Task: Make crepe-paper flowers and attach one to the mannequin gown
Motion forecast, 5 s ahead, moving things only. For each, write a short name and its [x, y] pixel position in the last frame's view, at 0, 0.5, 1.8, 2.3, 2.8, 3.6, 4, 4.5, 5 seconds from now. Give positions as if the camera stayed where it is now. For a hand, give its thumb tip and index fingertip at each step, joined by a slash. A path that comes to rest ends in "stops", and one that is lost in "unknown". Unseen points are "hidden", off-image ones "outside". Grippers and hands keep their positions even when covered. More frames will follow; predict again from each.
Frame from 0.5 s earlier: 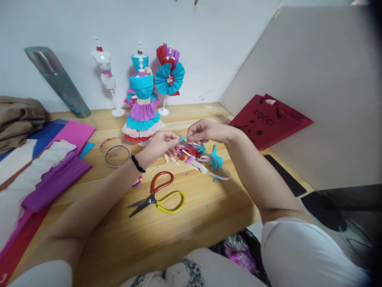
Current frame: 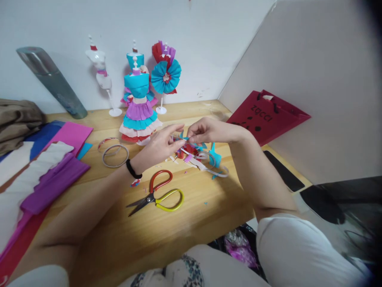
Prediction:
thin teal crepe-paper strip: [185, 139] [168, 137] [163, 167] stops
left hand: [183, 143]/[186, 129] [155, 142]/[152, 149] [178, 145]/[180, 135] [171, 144]/[174, 144] [178, 139]/[178, 144] [177, 141]/[175, 148] [165, 148]/[161, 153] [151, 148]/[144, 156] [157, 138]/[152, 148]
right hand: [187, 144]/[192, 145] [174, 139]/[181, 142] [182, 143]/[185, 144] [182, 143]/[182, 142] [179, 139]/[182, 139] [181, 140]/[183, 141] [183, 137]/[188, 137] [198, 135]/[196, 139] [192, 125]/[186, 127]

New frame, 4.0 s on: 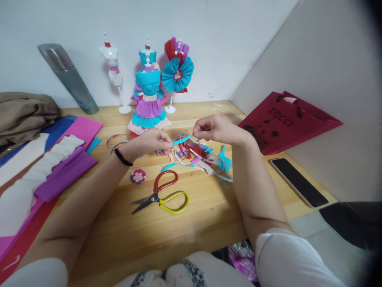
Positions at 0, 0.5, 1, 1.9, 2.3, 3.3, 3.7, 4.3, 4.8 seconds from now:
red crepe-paper strip: hidden hidden hidden hidden hidden [192, 149] [192, 137] [207, 125] [202, 130]
thin teal crepe-paper strip: [181, 141] [187, 147] hidden hidden hidden hidden hidden hidden hidden
left hand: [173, 148]/[168, 152] [159, 147]/[151, 154] [165, 136]/[159, 147] [170, 139]/[168, 147] [176, 138]/[173, 143] [173, 133]/[170, 141] [173, 135]/[171, 140] [178, 139]/[177, 144] [174, 150]/[177, 155]
right hand: [192, 137]/[197, 138] [207, 136]/[205, 140] [203, 125]/[196, 127] [179, 156]/[185, 155] [180, 144]/[184, 143] [190, 146]/[193, 148] [191, 135]/[197, 135] [201, 115]/[204, 117] [199, 119]/[200, 121]

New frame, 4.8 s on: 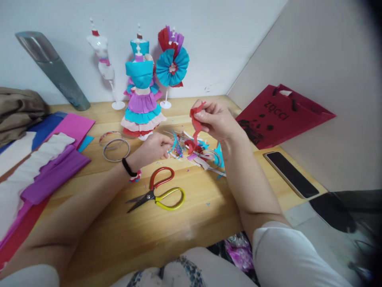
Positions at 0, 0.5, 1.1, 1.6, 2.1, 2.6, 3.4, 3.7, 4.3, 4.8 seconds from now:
red crepe-paper strip: [196, 125] [192, 129] [181, 126] [173, 119] [168, 117] [184, 114] [198, 107] [203, 108] [245, 81] [227, 107]
wider teal crepe-paper scrap: [175, 143] [164, 160] stops
right hand: [193, 113]/[195, 115] [188, 116]/[192, 118] [188, 109]/[190, 111] [188, 111]/[190, 103] [189, 106]/[194, 102] [209, 92]/[217, 89] [228, 82]/[236, 80] [233, 79]/[243, 77] [248, 77]/[264, 70] [243, 77]/[256, 74]

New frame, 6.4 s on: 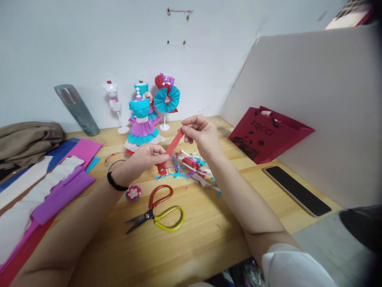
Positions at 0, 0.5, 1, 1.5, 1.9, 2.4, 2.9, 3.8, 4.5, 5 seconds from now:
scissors with red and yellow handles: [152, 214] [152, 214] [152, 214] [152, 214] [152, 214] [152, 214] [152, 215] [174, 139] [175, 128] [172, 133]
red crepe-paper strip: [173, 145] [172, 146] [175, 146] [171, 152] [167, 154] [158, 153] [143, 144] [136, 142] [157, 140] [161, 154]
left hand: [172, 157]/[167, 166] [167, 162]/[161, 170] [163, 160]/[157, 166] [166, 161]/[163, 167] [171, 157]/[172, 146] [164, 150]/[162, 156] [150, 136]/[150, 137] [143, 133]/[142, 134] [162, 146]/[165, 135] [167, 157]/[165, 149]
right hand: [180, 128]/[184, 125] [183, 123]/[189, 123] [188, 119]/[195, 120] [177, 129]/[183, 128] [168, 140]/[172, 138] [164, 144]/[167, 144] [167, 208]/[166, 204] [169, 144]/[168, 144] [166, 138]/[166, 135] [163, 144]/[166, 133]

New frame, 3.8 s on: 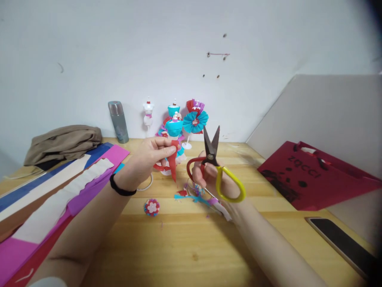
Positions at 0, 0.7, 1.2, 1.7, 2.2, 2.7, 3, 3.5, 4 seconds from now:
scissors with red and yellow handles: [212, 162] [212, 151] [206, 156] [205, 157] [208, 155] [215, 153] [217, 151] [219, 152] [222, 149]
red crepe-paper strip: [173, 157] [191, 159] [191, 173] [190, 174] [191, 172] [194, 169] [196, 168] [196, 173] [193, 173]
left hand: [181, 151]/[178, 151] [196, 166]/[197, 155] [197, 177]/[196, 168] [195, 178]/[197, 169] [194, 175]/[197, 165] [197, 177]/[194, 177] [198, 176]/[193, 180] [195, 155]/[197, 175] [196, 159]/[198, 179]
right hand: [205, 165]/[199, 165] [202, 160]/[198, 155] [196, 163]/[197, 153] [193, 165]/[196, 154] [196, 163]/[197, 152] [199, 159]/[204, 150] [200, 157]/[207, 148] [203, 154]/[209, 148] [206, 153]/[211, 146]

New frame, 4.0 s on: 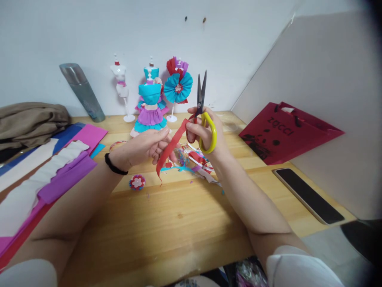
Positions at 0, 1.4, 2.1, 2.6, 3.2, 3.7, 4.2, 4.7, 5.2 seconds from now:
scissors with red and yellow handles: [201, 112] [198, 114] [196, 117] [188, 120] [171, 143] [170, 143] [170, 144] [170, 143] [187, 128]
red crepe-paper strip: [172, 144] [171, 138] [171, 139] [159, 138] [144, 133] [146, 137] [146, 139] [143, 138] [140, 137]
left hand: [174, 129]/[179, 150] [179, 137]/[175, 144] [174, 139]/[175, 145] [168, 134]/[164, 142] [155, 126]/[153, 134] [159, 130]/[155, 138] [156, 134]/[151, 142] [157, 131]/[151, 140] [156, 125]/[148, 135]
right hand: [184, 120]/[190, 113] [181, 125]/[186, 114] [179, 127]/[184, 117] [176, 128]/[177, 121] [168, 150]/[158, 148] [163, 152]/[160, 150] [163, 152]/[156, 150] [160, 148]/[159, 153] [192, 115]/[175, 134]

